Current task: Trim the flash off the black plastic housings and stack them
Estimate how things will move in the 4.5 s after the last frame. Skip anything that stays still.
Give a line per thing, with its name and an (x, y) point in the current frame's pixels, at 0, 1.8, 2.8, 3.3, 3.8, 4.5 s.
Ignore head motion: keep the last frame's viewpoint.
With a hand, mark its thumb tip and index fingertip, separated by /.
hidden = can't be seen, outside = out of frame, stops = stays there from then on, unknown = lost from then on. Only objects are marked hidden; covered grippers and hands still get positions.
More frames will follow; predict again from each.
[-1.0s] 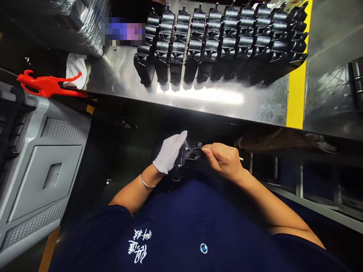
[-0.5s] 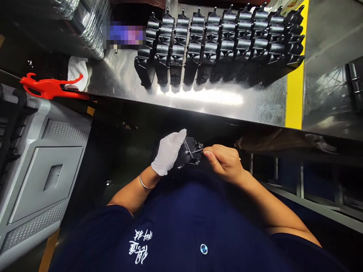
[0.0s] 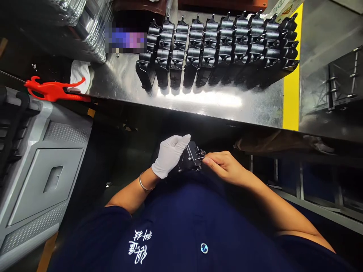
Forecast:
red air blow gun: (54, 89) hidden (108, 130) (131, 146) (208, 197) outside
metal trimming knife: (210, 158) (344, 41) (208, 146) (124, 80) (114, 76) (114, 76)
black plastic housing: (189, 157) (304, 52) stops
right hand: (204, 160)/(209, 172) (312, 45)/(326, 45) (184, 129)/(185, 132) (108, 83)/(105, 74) (195, 127)/(197, 119) (280, 157)/(283, 165)

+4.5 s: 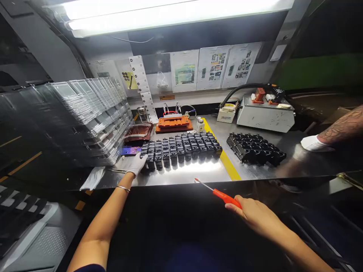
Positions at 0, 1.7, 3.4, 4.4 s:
red air blow gun: (227, 199) (264, 177) (229, 238) (206, 236)
black plastic housing: (214, 145) (212, 144) (167, 216) (176, 213)
left hand: (147, 155)/(145, 155) (224, 152)/(221, 147) (172, 203)/(174, 208) (181, 200)/(175, 197)
right hand: (225, 203)/(235, 211) (263, 176)/(268, 195) (228, 235)/(240, 258) (205, 237)/(215, 252)

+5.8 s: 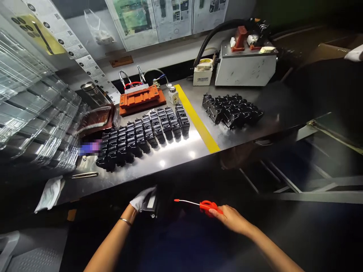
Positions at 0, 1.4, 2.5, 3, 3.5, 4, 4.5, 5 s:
red air blow gun: (209, 206) (229, 218) (195, 214) (198, 209) (200, 205) (190, 216) (197, 199) (226, 191)
black plastic housing: (150, 202) (208, 124) stops
black plastic housing: (183, 120) (191, 140) hidden (150, 198) (154, 196) (160, 196) (162, 199) (175, 191)
left hand: (160, 189)/(160, 187) (193, 149)/(188, 142) unknown
right hand: (208, 206)/(216, 219) (224, 223)/(224, 224) (193, 214)/(194, 214) unknown

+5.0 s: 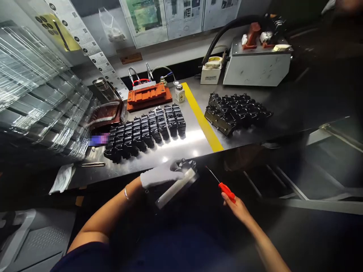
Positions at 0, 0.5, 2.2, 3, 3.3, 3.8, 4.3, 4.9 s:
red air blow gun: (227, 191) (223, 204) (218, 196) (188, 209) (195, 197) (186, 211) (192, 197) (195, 201)
black plastic housing: (176, 185) (194, 123) (190, 121) stops
black plastic housing: (179, 120) (179, 120) (170, 185) (157, 194) (152, 198) (158, 188) (159, 190) (149, 190)
left hand: (184, 173)/(185, 164) (218, 118)/(221, 115) (169, 188)/(171, 172) unknown
right hand: (220, 194)/(221, 203) (218, 205)/(221, 213) (212, 200)/(216, 204) (184, 208)/(189, 212) (191, 201)/(194, 204) (182, 213)/(191, 218) (189, 199)/(195, 204) (192, 204)/(191, 206)

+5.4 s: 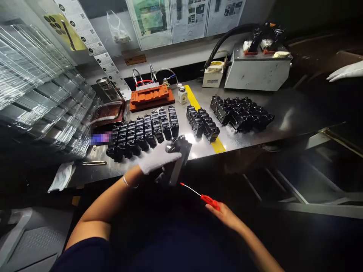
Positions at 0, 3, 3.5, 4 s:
red air blow gun: (210, 202) hidden hidden (194, 201)
black plastic housing: (175, 161) (192, 121) stops
black plastic housing: (174, 122) (142, 209) (142, 203) (153, 190)
left hand: (180, 154)/(174, 144) (145, 192)/(143, 201) (147, 189)/(146, 191) (151, 199)/(154, 189)

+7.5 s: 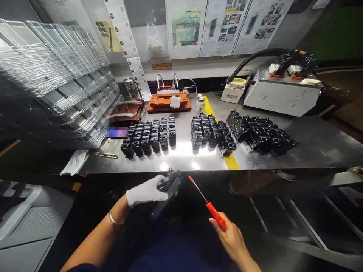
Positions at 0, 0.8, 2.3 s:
red air blow gun: (216, 215) (192, 218) (192, 210)
black plastic housing: (168, 193) (143, 207) (155, 201)
left hand: (167, 194)/(167, 182) (150, 191)/(151, 195) (161, 189)/(157, 189)
right hand: (209, 216)/(210, 220) (188, 221)/(188, 224) (187, 213)/(193, 219)

